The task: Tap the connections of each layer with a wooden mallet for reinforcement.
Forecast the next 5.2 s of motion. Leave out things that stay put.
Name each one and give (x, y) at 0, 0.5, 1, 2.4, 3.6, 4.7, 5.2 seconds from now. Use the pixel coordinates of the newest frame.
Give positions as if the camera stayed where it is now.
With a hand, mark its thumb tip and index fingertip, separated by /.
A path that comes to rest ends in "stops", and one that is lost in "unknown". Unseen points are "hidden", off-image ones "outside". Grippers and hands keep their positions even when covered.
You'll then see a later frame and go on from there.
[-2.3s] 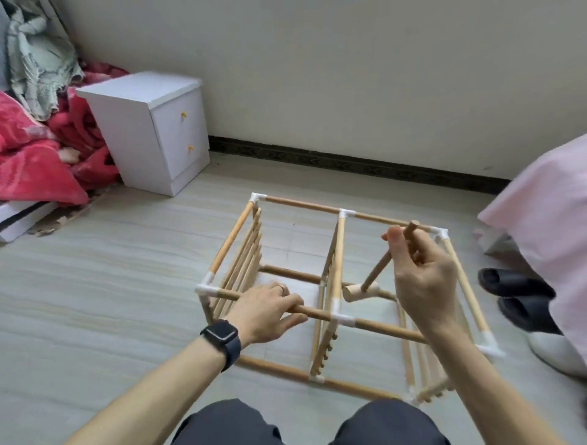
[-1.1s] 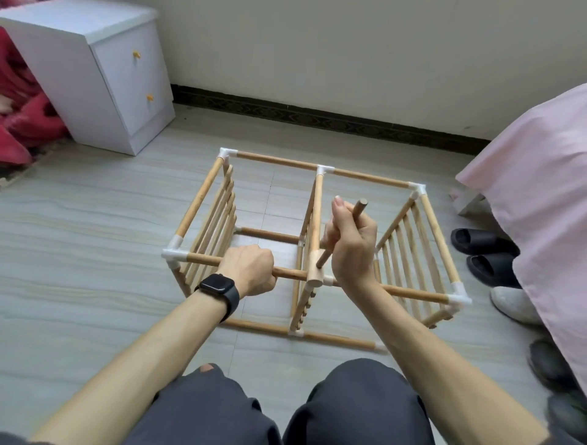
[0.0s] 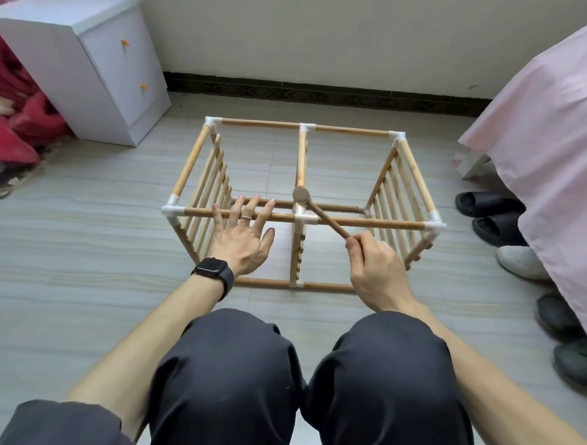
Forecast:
wooden three-tier slatted rack: (299, 209) (298, 207) (296, 206) (275, 244) (276, 242) (265, 200) (254, 196)
wooden mallet (handle): (330, 222) (348, 168) (326, 232) (300, 157) (295, 155) (417, 201) (396, 235)
cylindrical wooden mallet head: (302, 197) (324, 128) (300, 208) (281, 133) (275, 133) (399, 165) (372, 204)
left hand: (271, 227)/(271, 197) (271, 223)/(271, 198) (270, 228)/(270, 207) (281, 193)/(276, 163) (281, 197)/(276, 165) (367, 231)/(346, 236) (339, 224)/(334, 210)
right hand: (351, 239)/(351, 252) (370, 191)/(361, 207) (340, 245)/(349, 262) (311, 166)/(305, 181) (306, 161)/(311, 176) (432, 224)/(424, 214) (419, 256)/(405, 270)

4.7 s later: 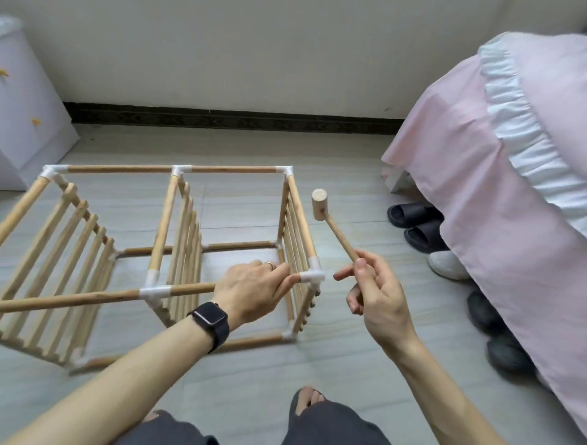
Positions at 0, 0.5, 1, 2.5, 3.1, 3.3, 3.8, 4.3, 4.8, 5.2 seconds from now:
wooden three-tier slatted rack: (179, 257) (168, 250) (166, 254) (158, 257) (157, 257) (156, 254) (155, 249) (154, 247) (141, 265) (156, 247)
wooden mallet (handle): (342, 239) (328, 276) (326, 272) (327, 280) (341, 251) (333, 250) (303, 239) (296, 232) (323, 214) (328, 220)
cylindrical wooden mallet head: (320, 204) (300, 246) (296, 246) (297, 252) (318, 265) (324, 275) (291, 259) (285, 249) (297, 195) (316, 191)
left hand: (298, 276)/(279, 280) (270, 269)/(266, 250) (269, 279)/(268, 242) (266, 286)/(267, 244) (266, 289)/(266, 244) (266, 290)/(266, 244) (264, 294)/(264, 249) (264, 295)/(262, 255) (244, 278)/(227, 286) (261, 201)/(260, 176)
right hand: (359, 262)/(351, 252) (353, 296)/(341, 313) (349, 288)/(349, 309) (350, 297)/(356, 311) (360, 229)/(353, 235) (336, 198)/(336, 217) (314, 175)/(314, 208) (305, 168)/(305, 197) (346, 222)/(329, 230) (335, 239)/(332, 221)

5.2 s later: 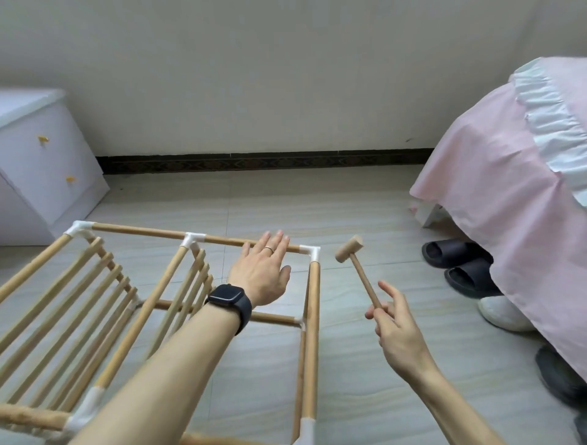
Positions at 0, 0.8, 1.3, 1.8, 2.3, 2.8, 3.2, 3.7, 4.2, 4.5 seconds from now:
wooden three-tier slatted rack: (174, 321) (179, 330) (177, 330) (178, 332) (177, 329) (178, 326) (169, 322) (166, 359) (183, 340) (257, 333)
wooden mallet (handle): (366, 283) (364, 211) (352, 234) (339, 256) (359, 223) (324, 211) (349, 254) (341, 412) (350, 358) (427, 218)
cylindrical wooden mallet head: (349, 249) (351, 170) (333, 198) (315, 232) (354, 272) (306, 237) (331, 276) (351, 352) outside (521, 274)
left hand: (288, 261)/(286, 232) (289, 263)/(283, 235) (288, 264)/(283, 235) (288, 265)/(283, 235) (290, 268)/(284, 235) (289, 272)/(283, 236) (280, 275)/(280, 247) (335, 421)/(302, 405) (333, 314)/(317, 321) (278, 163)/(278, 181)
right hand: (377, 305)/(371, 284) (366, 243)/(362, 257) (364, 260)/(357, 273) (355, 270)/(349, 277) (350, 180)/(348, 199) (319, 170)/(324, 196) (354, 215)/(359, 240) (321, 404)/(334, 436) (324, 351)/(339, 381) (349, 201)/(364, 221)

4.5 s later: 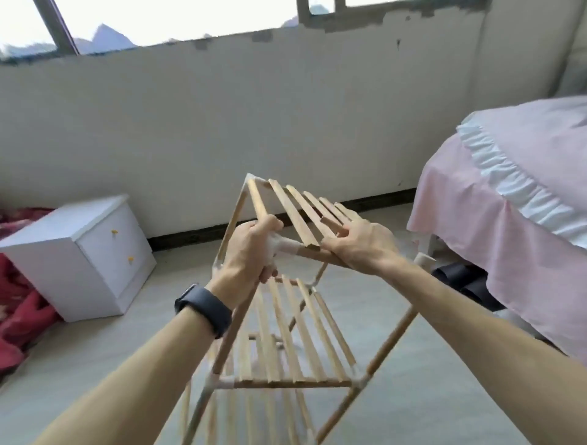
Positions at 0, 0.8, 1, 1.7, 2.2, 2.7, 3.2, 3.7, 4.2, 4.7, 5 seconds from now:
wooden three-tier slatted rack: (280, 321) (299, 325) (300, 326) (305, 329) (302, 328) (300, 328) (299, 327) (291, 318) (269, 317) (269, 315) (268, 320)
wooden mallet (handle): (367, 240) (340, 261) (342, 256) (282, 268) (287, 286) (273, 293) (280, 235) (295, 248) (333, 247) (347, 272) (344, 260)
cylindrical wooden mallet head: (423, 263) (392, 256) (395, 256) (246, 255) (251, 265) (237, 272) (241, 186) (260, 217) (313, 208) (307, 254) (300, 244)
left hand: (277, 225)/(279, 233) (241, 282)/(244, 288) (236, 275)/(247, 289) (241, 314)/(241, 305) (242, 310)/(241, 305) (241, 312)/(241, 304) (241, 311)/(240, 304) (212, 298)/(215, 305) (309, 263)/(309, 238) (308, 289)/(301, 269) (314, 292)/(301, 272)
right hand: (320, 238)/(334, 249) (289, 258)/(309, 271) (285, 247)/(306, 255) (299, 266)/(287, 264) (310, 295)/(307, 310) (300, 302)/(311, 323) (309, 277)/(317, 292) (326, 272)/(330, 292) (348, 272)/(333, 283) (377, 280)/(387, 307) (371, 263)/(378, 288)

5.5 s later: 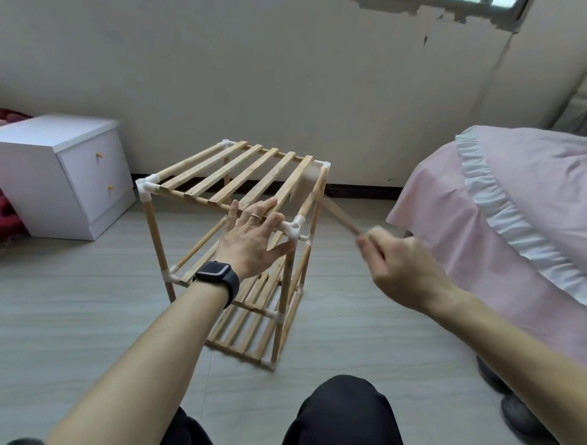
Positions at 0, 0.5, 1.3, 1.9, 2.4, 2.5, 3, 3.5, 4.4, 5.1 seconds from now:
wooden three-tier slatted rack: (248, 257) (248, 259) (204, 264) (200, 261) (200, 267) (200, 266) (200, 266) (197, 267) (202, 263) (202, 263)
wooden mallet (handle): (343, 218) (344, 211) (250, 179) (322, 212) (337, 170) (339, 173) (333, 203) (293, 229) (310, 344) (324, 329)
cylindrical wooden mallet head: (308, 184) (311, 173) (230, 150) (290, 190) (304, 130) (313, 130) (248, 294) (265, 364) outside (298, 325)
left hand: (294, 242)/(287, 222) (298, 244)/(287, 224) (134, 257)/(147, 222) (229, 231)/(234, 222) (219, 228)/(230, 226) (218, 229)/(230, 225) (220, 230)/(231, 225) (219, 231)/(232, 224) (292, 438)/(288, 434) (293, 326)/(297, 335)
right hand: (358, 237)/(365, 254) (358, 239)/(365, 255) (266, 197)/(263, 216) (343, 226)/(346, 249) (364, 196)/(364, 218) (350, 215)/(358, 234) (348, 229)/(354, 244) (309, 236)/(314, 252) (317, 353)/(317, 371) (337, 334)/(341, 356)

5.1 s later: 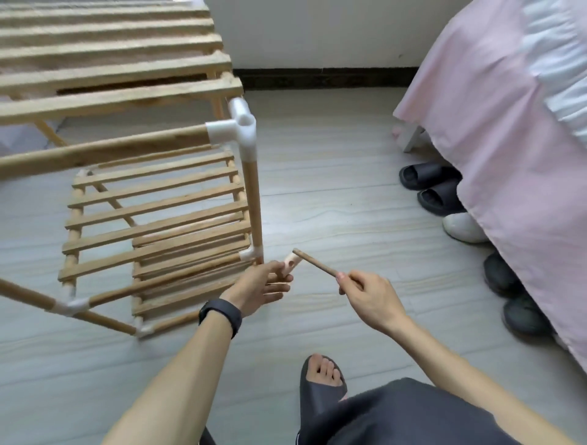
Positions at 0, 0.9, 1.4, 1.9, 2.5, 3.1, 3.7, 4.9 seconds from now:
wooden three-tier slatted rack: (151, 188) (151, 188) (151, 188) (148, 199) (144, 194) (137, 211) (122, 234) (118, 220)
wooden mallet (handle): (323, 267) (385, 195) outside outside (207, 9) (282, 95) (328, 68) (245, 33)
cylindrical wooden mallet head: (290, 263) (303, 113) outside (195, 80) (161, 90) (207, 157) (254, 128) outside
left hand: (284, 265)/(290, 273) (289, 145)/(282, 89) outside (145, 99)/(130, 45) (144, 103)/(139, 58) outside (168, 102)/(170, 110) (101, 105)/(119, 74)
right hand: (340, 272)/(345, 296) (427, 206)/(428, 284) outside outside outside outside outside (326, 49)/(290, 45)

